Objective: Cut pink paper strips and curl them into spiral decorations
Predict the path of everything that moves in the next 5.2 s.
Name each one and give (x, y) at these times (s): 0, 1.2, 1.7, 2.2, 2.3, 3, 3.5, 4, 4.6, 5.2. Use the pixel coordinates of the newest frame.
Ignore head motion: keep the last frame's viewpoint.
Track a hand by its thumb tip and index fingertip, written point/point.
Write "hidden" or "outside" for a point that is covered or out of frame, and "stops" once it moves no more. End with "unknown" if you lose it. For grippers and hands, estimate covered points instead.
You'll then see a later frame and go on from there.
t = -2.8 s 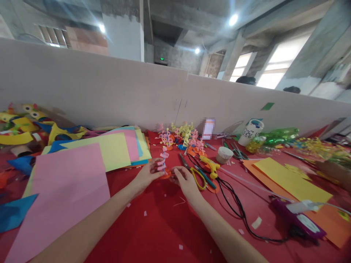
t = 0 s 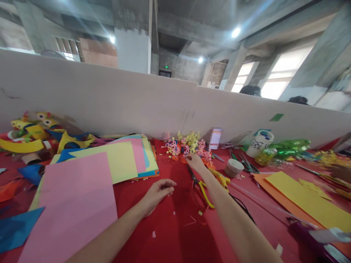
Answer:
pink spiral paper decoration: (173, 149) (173, 149) (173, 149) (173, 149) (173, 149) (165, 155) (170, 146) (174, 144) (174, 148) (174, 148)
pink paper sheet: (75, 202) (75, 202) (75, 202) (75, 202) (75, 202) (75, 202) (75, 202) (75, 202) (75, 202) (73, 215)
left hand: (176, 189)/(176, 186) (174, 191)/(175, 185) outside unknown
right hand: (188, 159)/(183, 158) (186, 148)/(190, 149) (188, 146)/(188, 148) (187, 144)/(188, 147) (186, 143)/(188, 146) (183, 147)/(183, 149) (185, 141)/(187, 145) (195, 149)/(195, 150) (186, 177)/(186, 183) (169, 202)/(171, 195)

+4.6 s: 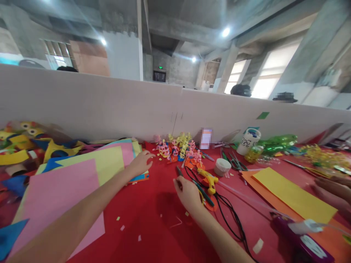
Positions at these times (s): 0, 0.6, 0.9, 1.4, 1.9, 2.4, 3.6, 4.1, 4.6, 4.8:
pink paper sheet: (65, 199) (61, 225) (63, 225) (94, 218) (80, 210) (79, 206) (73, 209) (76, 209) stops
orange paper disc: hidden hidden hidden hidden hidden (188, 164) hidden (150, 207) (151, 203) (153, 197)
left hand: (151, 162)/(155, 158) (87, 207)/(92, 175) (92, 206)/(92, 179) (101, 189)/(99, 178) (139, 219)/(145, 204) (137, 215)/(143, 202) (133, 211)/(138, 197) (141, 221)/(149, 206) (142, 228)/(151, 213) (129, 208)/(129, 206)
right hand: (176, 180)/(176, 185) (156, 206)/(160, 199) (159, 204)/(167, 212) (153, 217)/(147, 212) (202, 172)/(200, 173) (192, 163)/(187, 162) (162, 200)/(157, 201) (163, 207)/(158, 210) (161, 208)/(155, 203) (162, 205)/(157, 197)

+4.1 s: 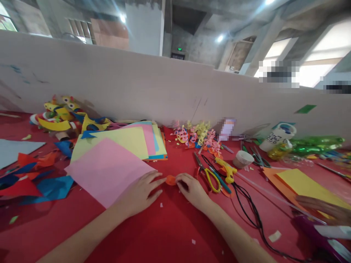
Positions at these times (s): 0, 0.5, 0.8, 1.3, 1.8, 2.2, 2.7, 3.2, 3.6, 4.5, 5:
pink paper sheet: (109, 170) (109, 170) (109, 172) (108, 182) (106, 202) (102, 205) (110, 208) (118, 212) (124, 208) (130, 206) (127, 207)
orange paper disc: (171, 180) (171, 176) (173, 172) (175, 167) stops
left hand: (160, 190)/(166, 180) (161, 196)/(168, 186) (150, 178)/(149, 177) (152, 182)/(151, 178) (138, 168)/(138, 170) (71, 163)/(72, 162) (71, 168)/(74, 168) (157, 218)/(158, 212) (157, 224)/(160, 226) (153, 225)/(159, 224) (140, 235)/(160, 221)
right hand: (179, 183)/(174, 184) (177, 183)/(171, 179) (178, 181)/(173, 174) (177, 183)/(173, 175) (177, 188)/(171, 183) (162, 208)/(154, 195) (156, 220)/(151, 209) (166, 224)/(164, 226) (174, 218)/(175, 220) (178, 215)/(183, 218) (180, 215)/(184, 218)

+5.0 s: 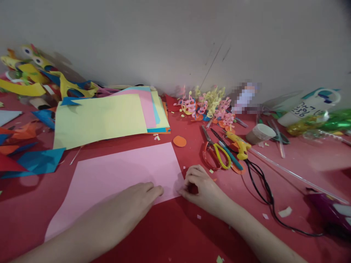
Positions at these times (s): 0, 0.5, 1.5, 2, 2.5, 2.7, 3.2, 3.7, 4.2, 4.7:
pink paper sheet: (122, 184) (122, 183) (122, 183) (121, 184) (122, 184) (132, 176) (138, 172) stops
left hand: (140, 208)/(160, 195) (152, 204)/(165, 205) (160, 206)/(169, 201) unknown
right hand: (182, 189)/(187, 193) (184, 190)/(188, 192) (174, 203)/(179, 180) (176, 191)/(176, 174) (194, 177)/(190, 167) (179, 190)/(173, 190) (174, 192)/(171, 194) (174, 195)/(163, 196) (173, 201)/(156, 201) (199, 183)/(181, 196)

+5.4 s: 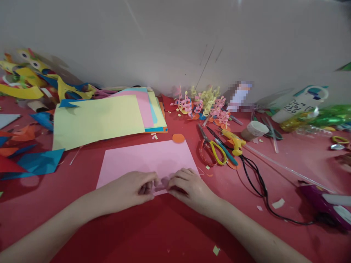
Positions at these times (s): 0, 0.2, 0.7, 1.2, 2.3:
left hand: (155, 194)/(152, 194) (143, 198)/(144, 195) (135, 195)/(136, 195) (137, 193)/(134, 198) (125, 199)/(120, 203)
right hand: (170, 191)/(169, 191) (170, 190)/(168, 191) (171, 193)/(167, 193) (166, 201)/(158, 195) (148, 212)/(141, 202)

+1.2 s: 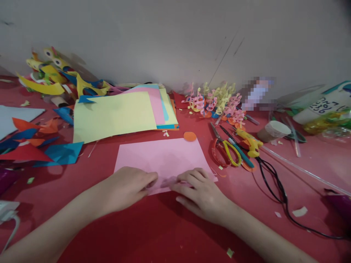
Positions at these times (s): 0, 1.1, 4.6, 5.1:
pink paper sheet: (162, 165) (163, 166) (200, 113) (205, 119)
left hand: (150, 186)/(147, 191) (139, 191)/(135, 195) (189, 97)/(177, 96) (186, 98)/(180, 104)
right hand: (178, 196)/(170, 190) (161, 205)/(154, 196) (290, 67)/(257, 79) (295, 63)/(276, 82)

